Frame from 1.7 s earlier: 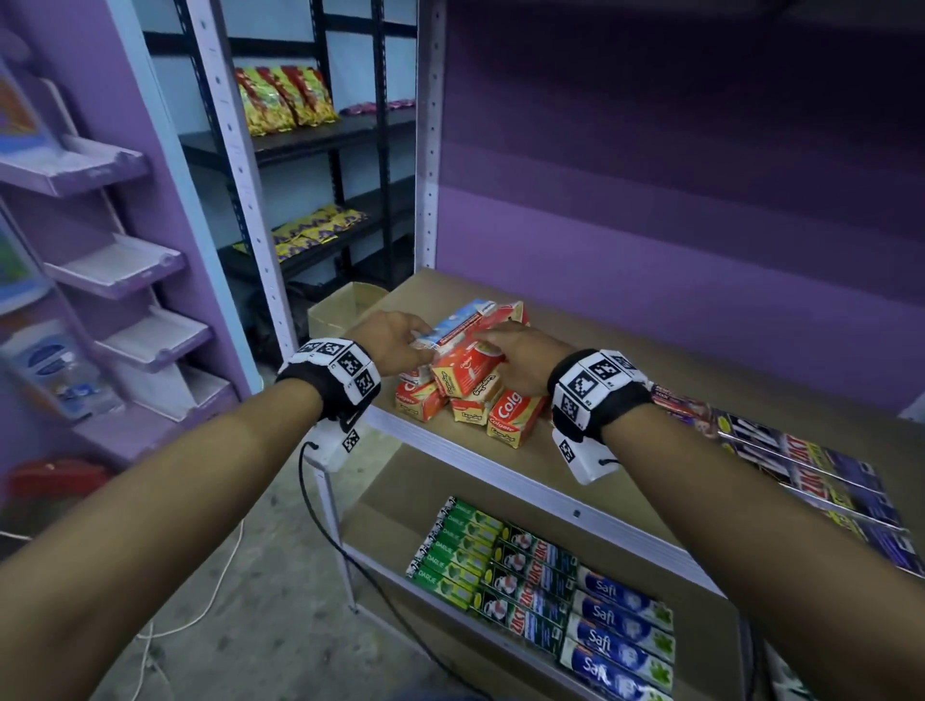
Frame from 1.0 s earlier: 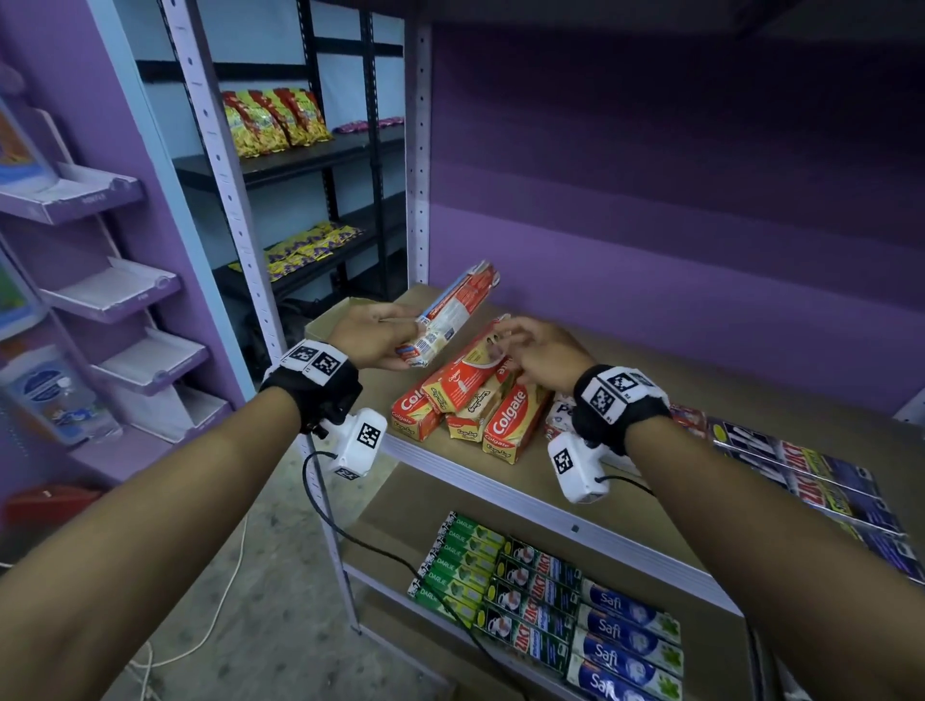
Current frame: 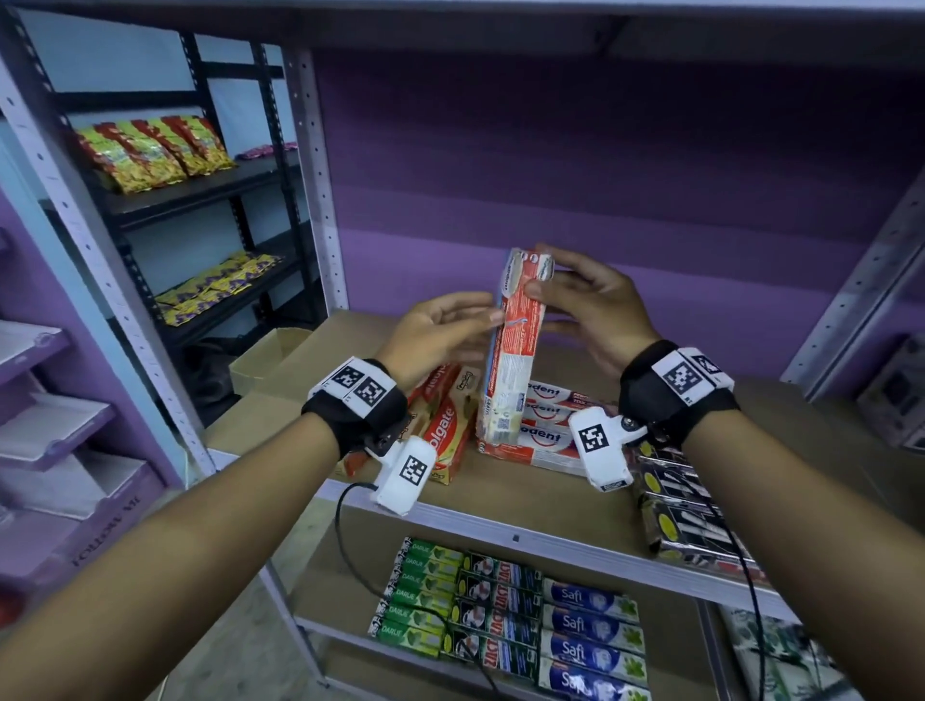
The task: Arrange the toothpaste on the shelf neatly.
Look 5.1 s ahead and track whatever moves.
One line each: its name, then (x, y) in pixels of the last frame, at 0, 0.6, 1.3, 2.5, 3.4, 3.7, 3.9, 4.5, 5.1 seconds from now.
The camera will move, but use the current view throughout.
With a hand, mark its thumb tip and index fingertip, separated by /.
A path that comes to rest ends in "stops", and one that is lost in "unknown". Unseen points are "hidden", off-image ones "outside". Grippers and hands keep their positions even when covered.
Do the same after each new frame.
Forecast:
white and red Pepsodent toothpaste box: (515, 344) (532, 364) (542, 481) (556, 513) (556, 516) (552, 514) (552, 515) (551, 507) (538, 494)
left hand: (498, 319)/(495, 302) (510, 316)/(501, 309) (480, 472)/(492, 434) (497, 498)/(502, 486) (499, 499)/(503, 485) (500, 499)/(504, 483) (502, 496)/(507, 483) (491, 513)/(517, 428) (495, 465)/(497, 433)
right hand: (528, 286)/(535, 251) (546, 414)/(538, 373) (595, 515)/(596, 485) (556, 408)/(553, 379) (555, 418)/(547, 399) (554, 426)/(545, 406) (559, 426)/(547, 407) (612, 548)/(571, 439) (553, 468)/(558, 423)

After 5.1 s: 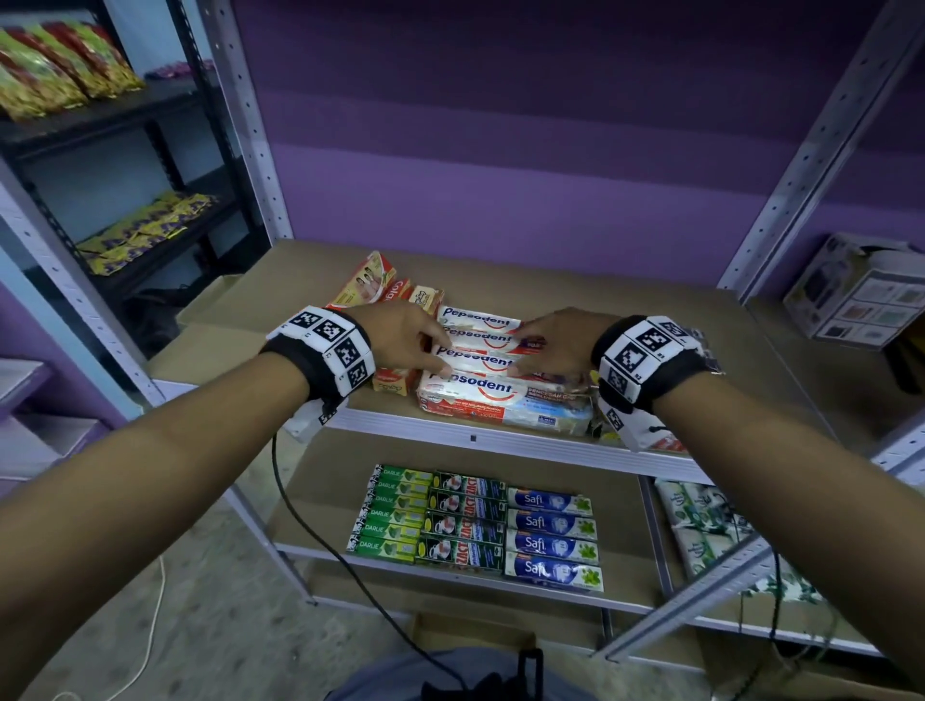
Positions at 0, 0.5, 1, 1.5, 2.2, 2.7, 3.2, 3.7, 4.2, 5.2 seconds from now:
red and yellow Colgate toothpaste box: (358, 289) (347, 305) (319, 292) (238, 311) (224, 314) (203, 295) (207, 272) (193, 249) stops
red and yellow Colgate toothpaste box: (396, 293) (396, 293) (396, 293) (275, 331) (244, 323) (212, 311) (239, 312) (255, 268) stops
red and yellow Colgate toothpaste box: (421, 301) (421, 301) (421, 301) (421, 301) (421, 301) (421, 301) (421, 301) (361, 329) (350, 323) (311, 341)
red and yellow Colgate toothpaste box: hidden (382, 344) (382, 344) (382, 344) (382, 344) (382, 344) (382, 344) (375, 325) (372, 324) (356, 301)
left hand: (449, 370)/(451, 344) (358, 309)/(338, 283) (328, 294)/(320, 282) (240, 308)/(240, 303) (221, 316)/(225, 315) (210, 314)/(220, 311) (246, 294)/(240, 288) (379, 318)/(375, 301) (370, 322)/(374, 296) (316, 339)/(322, 326)
right hand: (504, 369)/(510, 331) (452, 338)/(451, 320) (408, 328)/(405, 316) (328, 352)/(332, 317) (280, 367)/(302, 323) (254, 357)/(280, 311) (326, 315)/(310, 298) (429, 304)/(419, 304) (422, 323)/(418, 323) (412, 325)/(383, 293)

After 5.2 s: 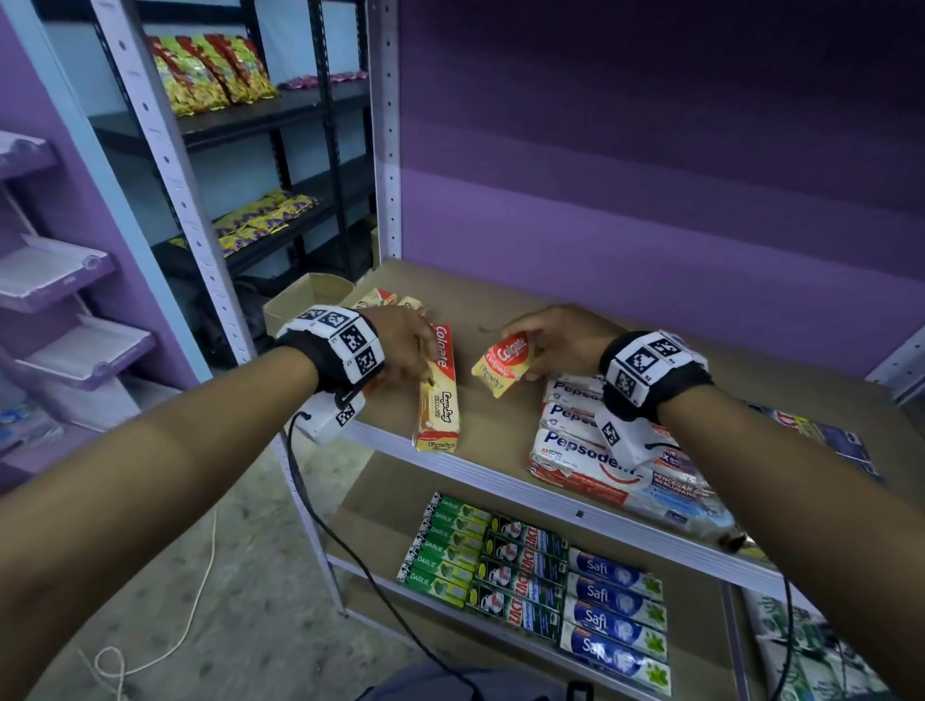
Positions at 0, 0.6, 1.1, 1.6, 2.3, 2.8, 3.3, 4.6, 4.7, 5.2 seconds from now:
red and yellow Colgate toothpaste box: (370, 302) (370, 302) (370, 302) (370, 302) (370, 302) (370, 302) (370, 302) (319, 303) (320, 305) (315, 323)
red and yellow Colgate toothpaste box: (406, 306) (406, 306) (406, 306) (406, 306) (387, 335) (382, 336) (377, 337) (354, 352) (356, 350) (368, 288)
red and yellow Colgate toothpaste box: (437, 386) (448, 385) (501, 359) (526, 347) (450, 357) stops
red and yellow Colgate toothpaste box: (506, 361) (551, 310) (592, 294) (608, 296) (499, 284) (446, 305) (439, 316) (452, 325) stops
left hand: (428, 375)/(433, 361) (419, 385)/(463, 351) (460, 377)/(458, 335) (473, 369)/(469, 335) (399, 339)/(380, 323) (389, 341)/(375, 331) (391, 342)/(381, 332) (332, 333)/(330, 316) (332, 333)/(331, 316) (342, 344)/(330, 322)
right hand: (529, 377)/(502, 338) (549, 333)/(545, 300) (587, 312)/(589, 287) (598, 311)/(602, 289) (490, 283)/(493, 274) (468, 335)/(474, 313) (472, 336)/(473, 334) (397, 349)/(365, 328) (400, 348)/(371, 329) (418, 307)/(389, 273)

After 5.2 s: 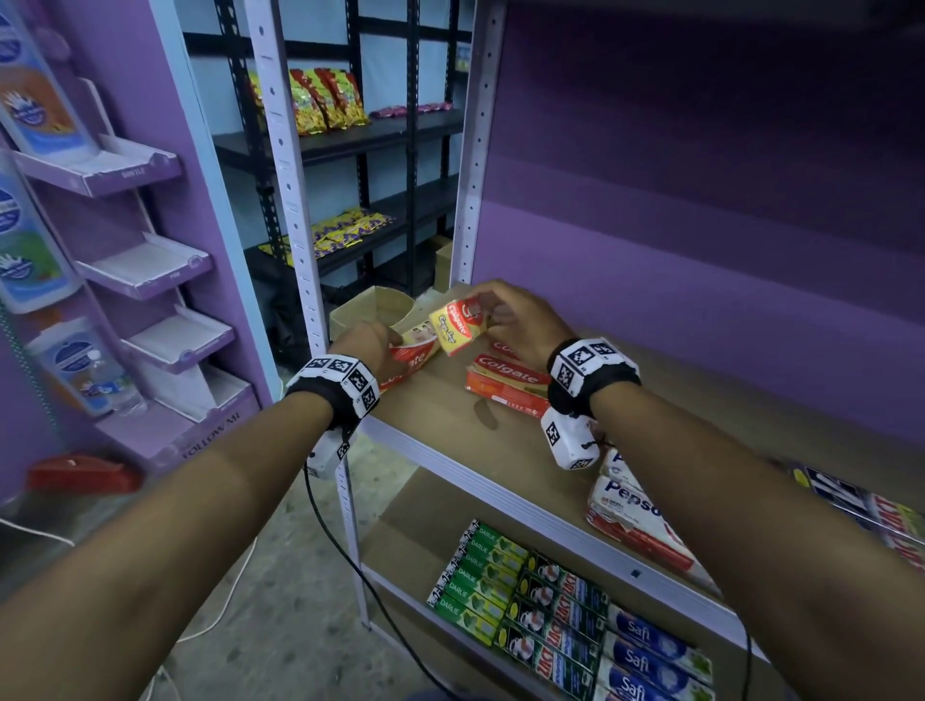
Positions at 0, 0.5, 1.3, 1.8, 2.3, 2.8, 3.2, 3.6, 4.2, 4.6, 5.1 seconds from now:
red and yellow Colgate toothpaste box: (410, 351) (425, 327) (476, 299) (491, 330) (496, 404) (508, 457) (513, 457) stops
red and yellow Colgate toothpaste box: (461, 322) (515, 333) (514, 410) (534, 421) stops
red and yellow Colgate toothpaste box: (506, 351) (506, 351) (506, 351) (506, 351) (506, 351) (506, 351) (541, 361) (536, 367) (527, 363) (527, 362) (532, 367)
left hand: (409, 363)/(400, 340) (417, 322)/(419, 312) (455, 290)/(457, 290) (446, 319)/(460, 331) (447, 341)/(453, 392) (473, 412)/(453, 410) (472, 416)/(450, 404) (472, 415)/(452, 399) (478, 418)/(490, 391) (479, 411)/(483, 389) (480, 411)/(478, 373)
right hand: (488, 336)/(465, 301) (512, 333)/(522, 314) (505, 417)/(528, 386) (534, 303)/(562, 292) (545, 443)/(548, 396) (535, 488)/(558, 464) (562, 388)/(571, 355) (557, 393)/(561, 360) (554, 395)/(533, 360) (550, 390)/(537, 359) (556, 400)/(542, 375)

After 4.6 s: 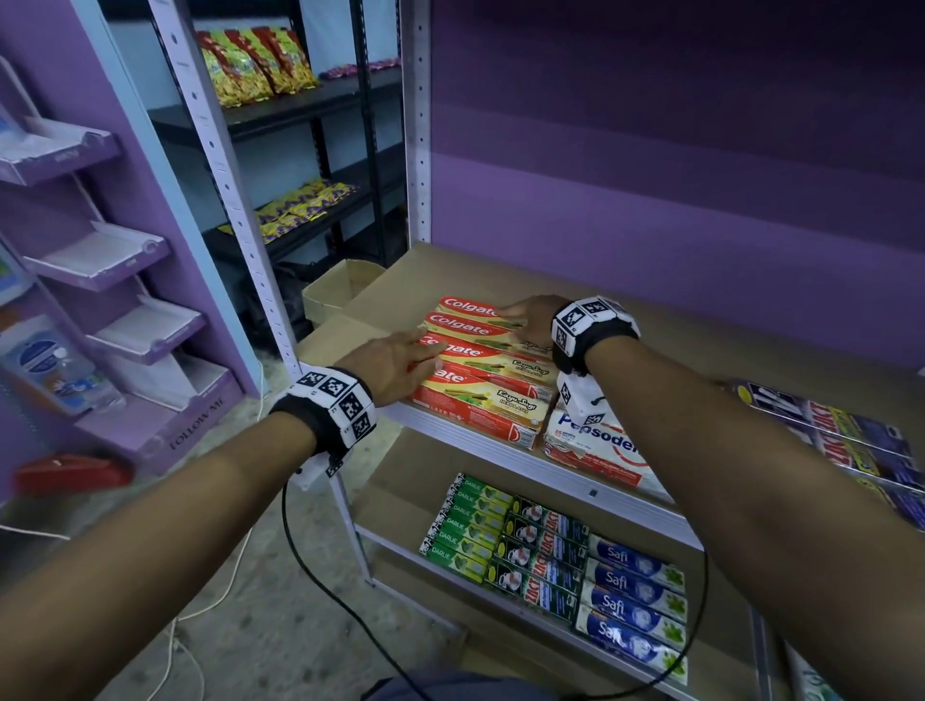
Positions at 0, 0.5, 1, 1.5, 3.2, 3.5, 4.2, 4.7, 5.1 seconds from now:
red and yellow Colgate toothpaste box: (484, 311) (489, 315) (502, 324) stops
left hand: (439, 361)/(443, 340) (439, 360)/(436, 325) (453, 359)/(436, 328) (504, 376)/(500, 373) unknown
right hand: (509, 336)/(496, 308) (514, 344)/(501, 322) (546, 362)/(532, 336) (600, 395)/(593, 401) unknown

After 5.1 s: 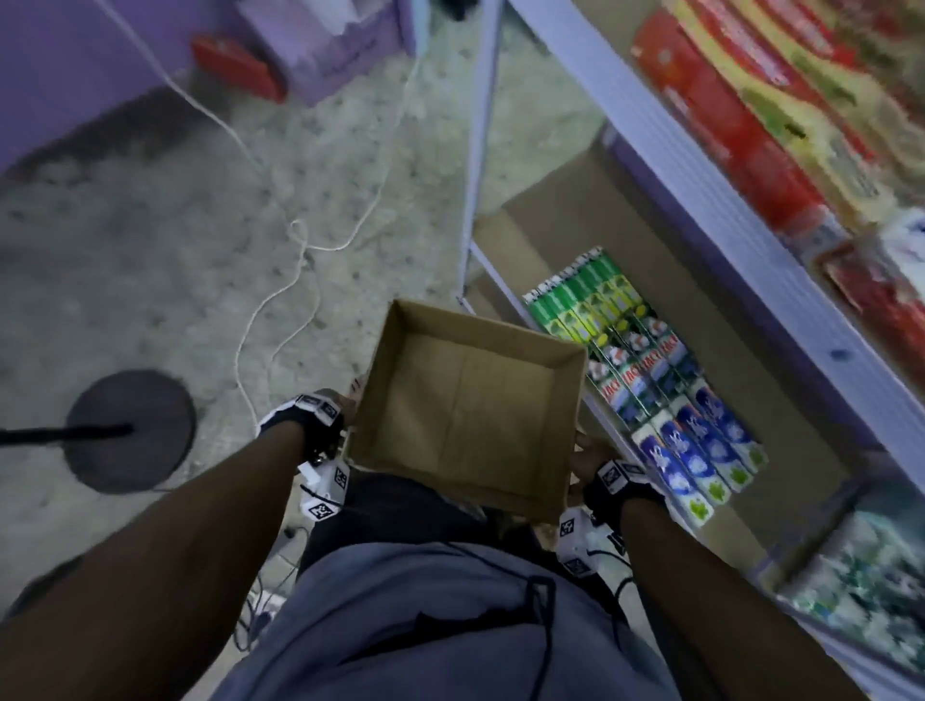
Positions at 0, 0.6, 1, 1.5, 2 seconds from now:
shallow empty cardboard box: (467, 408) (337, 310) (353, 300) (389, 328) (409, 345)
left hand: (355, 414)/(355, 421) (237, 390)/(253, 384) (273, 395)/(292, 389) (341, 396)/(339, 395) (373, 401)/(378, 402)
right hand: (553, 447)/(560, 432) (450, 306)/(458, 297) (449, 270)/(447, 262) (455, 313)/(454, 305) (461, 333)/(451, 329)

